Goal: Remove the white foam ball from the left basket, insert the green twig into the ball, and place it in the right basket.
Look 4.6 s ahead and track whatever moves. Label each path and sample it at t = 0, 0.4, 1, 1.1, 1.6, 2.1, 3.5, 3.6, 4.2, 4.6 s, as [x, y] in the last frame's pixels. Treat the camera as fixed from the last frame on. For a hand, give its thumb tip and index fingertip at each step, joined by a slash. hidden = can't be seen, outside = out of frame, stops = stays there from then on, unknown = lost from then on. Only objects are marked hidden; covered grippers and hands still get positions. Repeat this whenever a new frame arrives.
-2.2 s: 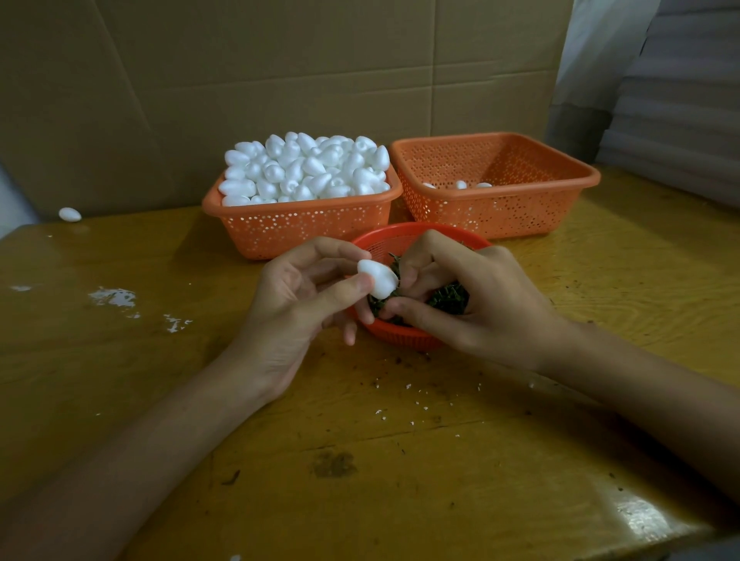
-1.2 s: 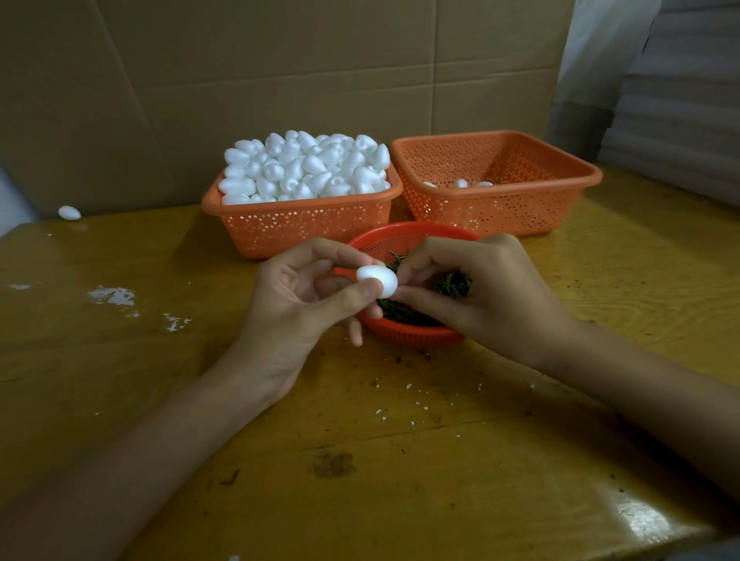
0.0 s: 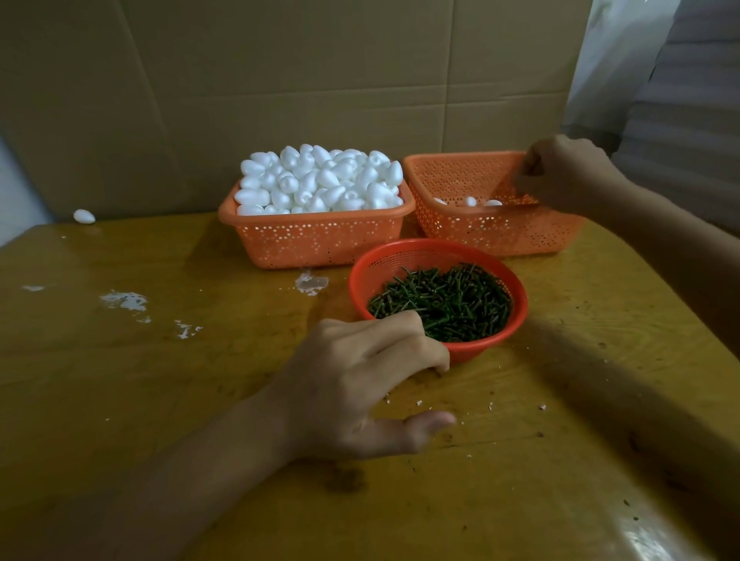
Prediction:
white foam ball: hidden hidden hidden hidden hidden hidden [348, 186] [358, 197] [372, 251] [393, 263]
round red bowl of twigs: [438, 298] [438, 298] [438, 301] [440, 301] [440, 299] [441, 300] [448, 293] [450, 289] [434, 298] [434, 298]
left hand: [453, 390]/[440, 350] [422, 326]/[398, 344] [365, 250]/[354, 276] [356, 230]/[352, 232] [372, 197]/[366, 207] [369, 194]/[341, 231] [359, 192]/[345, 179] [368, 211]/[349, 183] [367, 248]/[377, 245] [400, 276]/[391, 250]
right hand: [519, 177]/[525, 180] [435, 248]/[443, 249] [419, 321]/[414, 311] [421, 321]/[416, 313] [425, 323]/[419, 317] [426, 323]/[421, 319] [430, 308]/[423, 307] [436, 297]/[425, 294] [459, 255]/[445, 255] [465, 253]/[445, 238]

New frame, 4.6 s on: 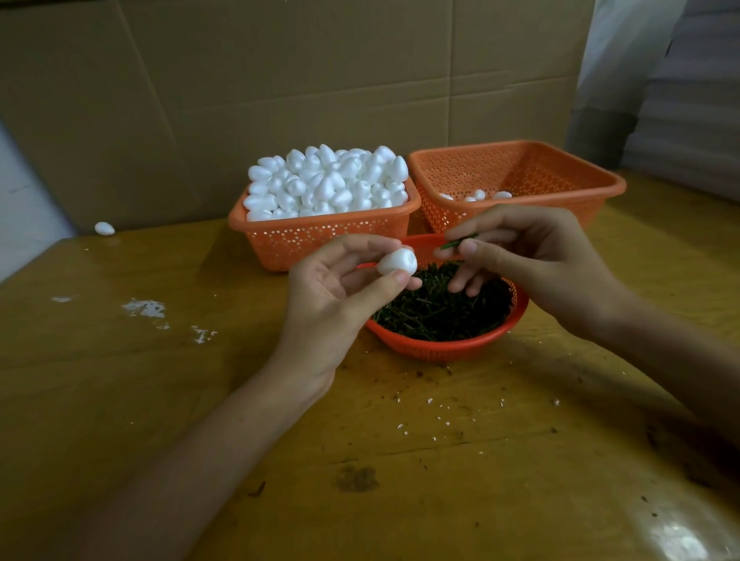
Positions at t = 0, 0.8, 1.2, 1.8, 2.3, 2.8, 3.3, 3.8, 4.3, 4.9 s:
white foam ball: [398, 263] [409, 271] [412, 277] [414, 288] [422, 296] [425, 295] [430, 293] [430, 286] [421, 278] [418, 277]
short green twig: [456, 243] [449, 257] [437, 267] [436, 273] [436, 273] [439, 274] [439, 273] hidden hidden hidden
left hand: [405, 275]/[395, 250] [417, 287]/[410, 259] [422, 297]/[415, 262] [428, 305]/[406, 277] [439, 314]/[407, 237] [440, 312]/[411, 275] [442, 311]/[425, 280] [441, 303]/[425, 254] [424, 289]/[429, 254] [424, 292]/[413, 264]
right hand: [470, 250]/[449, 235] [458, 266]/[450, 251] [447, 276]/[436, 270] [444, 280]/[435, 275] stops

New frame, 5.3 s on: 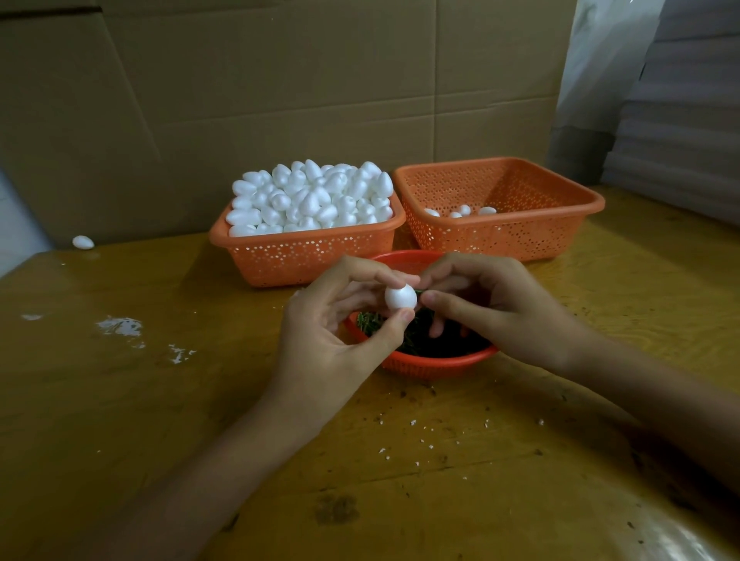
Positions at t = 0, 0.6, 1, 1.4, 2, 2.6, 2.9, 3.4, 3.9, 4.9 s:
white foam ball: [400, 297] [405, 305] [407, 304] [408, 304] [408, 305] [383, 277] [383, 279] [396, 293] [399, 299] [409, 289]
short green twig: [421, 290] [432, 276] [429, 280] [428, 280] [424, 278] [419, 276] [416, 285] [419, 297] [422, 303] [418, 311]
left hand: [406, 312]/[397, 288] [413, 318]/[401, 291] [414, 317]/[407, 287] [415, 318]/[409, 286] [413, 323]/[407, 286] [387, 289]/[368, 268] [388, 288]/[367, 270] [403, 303]/[384, 282] [404, 310]/[387, 286] [409, 315]/[399, 267]
right hand: [426, 300]/[417, 295] [434, 288]/[436, 285] [432, 292]/[435, 287] [431, 293]/[434, 288] [434, 299]/[439, 293] [433, 289]/[436, 282] [430, 294]/[431, 290] [422, 304]/[430, 297] [423, 311]/[428, 306] [416, 320]/[416, 326]

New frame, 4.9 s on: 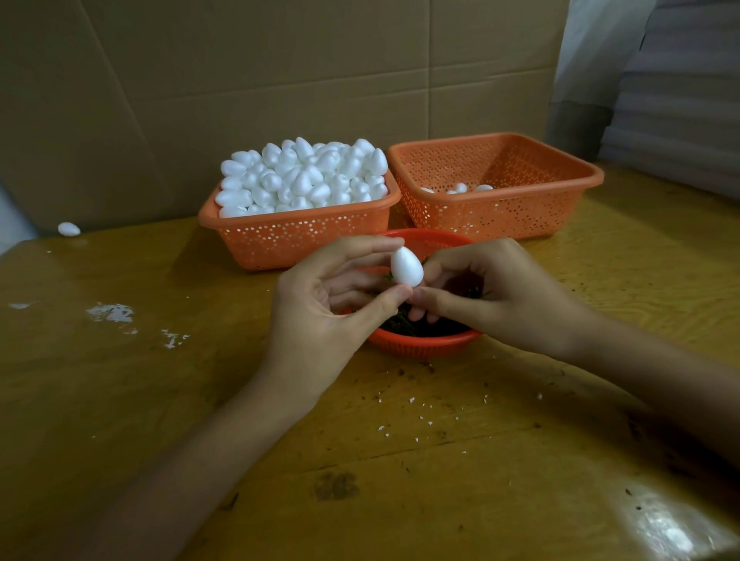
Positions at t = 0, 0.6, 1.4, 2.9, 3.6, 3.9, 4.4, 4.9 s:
white foam ball: [406, 266] [403, 275] [412, 281] [526, 168] hidden hidden hidden hidden
short green twig: [415, 288] hidden hidden [537, 181] hidden hidden hidden hidden
left hand: [406, 292]/[395, 243] [406, 293]/[388, 260] [410, 307]/[410, 288] [414, 299]/[422, 266] [383, 274]/[386, 257] [310, 233]/[293, 206] [272, 184]/[284, 154] [306, 187]/[315, 193]
right hand: [413, 297]/[413, 304] [421, 291]/[419, 288] [428, 272]/[418, 267] [536, 186]/[539, 180] [489, 191]/[483, 180] [425, 290]/[405, 293] [417, 296]/[405, 299] [420, 295]/[406, 305]

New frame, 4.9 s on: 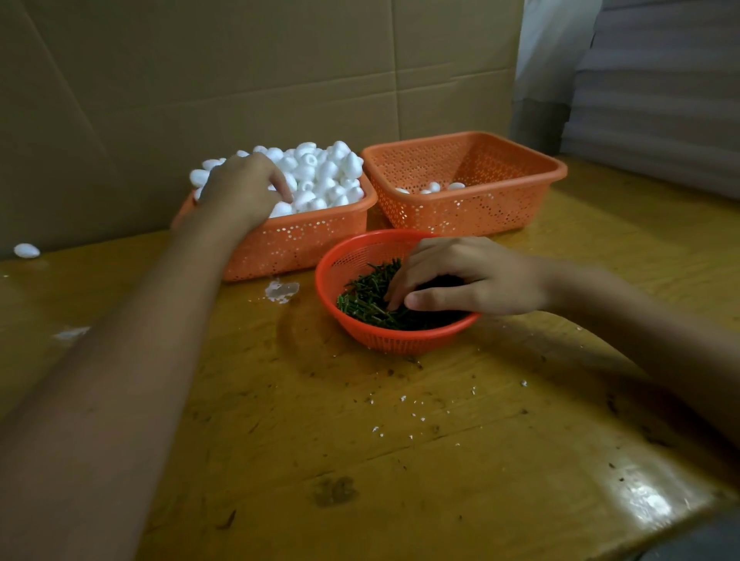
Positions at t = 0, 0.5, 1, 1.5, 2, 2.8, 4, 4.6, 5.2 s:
white foam ball: hidden [265, 183] [346, 235] [359, 254] [366, 259] [357, 253] [367, 273] [373, 278] [379, 269]
left hand: [282, 193]/[291, 199] [277, 193]/[273, 169] [342, 220]/[336, 210] [366, 268]/[366, 229] [374, 272]/[365, 237] [360, 268]/[354, 240] [383, 298]/[368, 228] [382, 302]/[374, 268] [387, 291]/[377, 255]
right hand: [404, 295]/[390, 305] [406, 305]/[389, 305] [415, 310]/[394, 306] [424, 296]/[411, 292] [421, 264]/[410, 246] [418, 270]/[416, 262] stops

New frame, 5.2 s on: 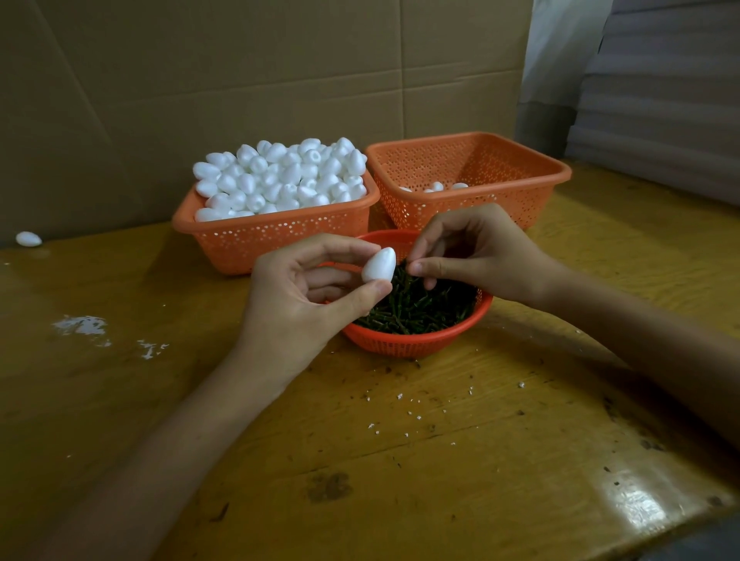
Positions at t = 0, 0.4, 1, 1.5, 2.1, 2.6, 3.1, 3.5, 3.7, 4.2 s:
white foam ball: [379, 266] [366, 251] [357, 254] [357, 262] [363, 262] [363, 251] [354, 245] [364, 257] stops
short green twig: [406, 265] [406, 265] [405, 265] [406, 266] [406, 265] [414, 253] [417, 254] [398, 255] [397, 254] [396, 248]
left hand: [387, 288]/[378, 252] [365, 262]/[373, 225] [361, 257]/[360, 239] [356, 274]/[355, 270] [363, 278]/[371, 264] [359, 255]/[361, 205] [356, 250]/[354, 227] [362, 256]/[345, 248] [361, 255]/[343, 248] [363, 257]/[359, 230]
right hand: [414, 268]/[415, 262] [414, 269]/[416, 262] [415, 270]/[416, 261] [414, 272]/[416, 264] [414, 271]/[415, 264] [422, 253]/[413, 253] [422, 250]/[419, 250] [414, 262]/[406, 242] [415, 257]/[408, 236] [414, 253]/[410, 237]

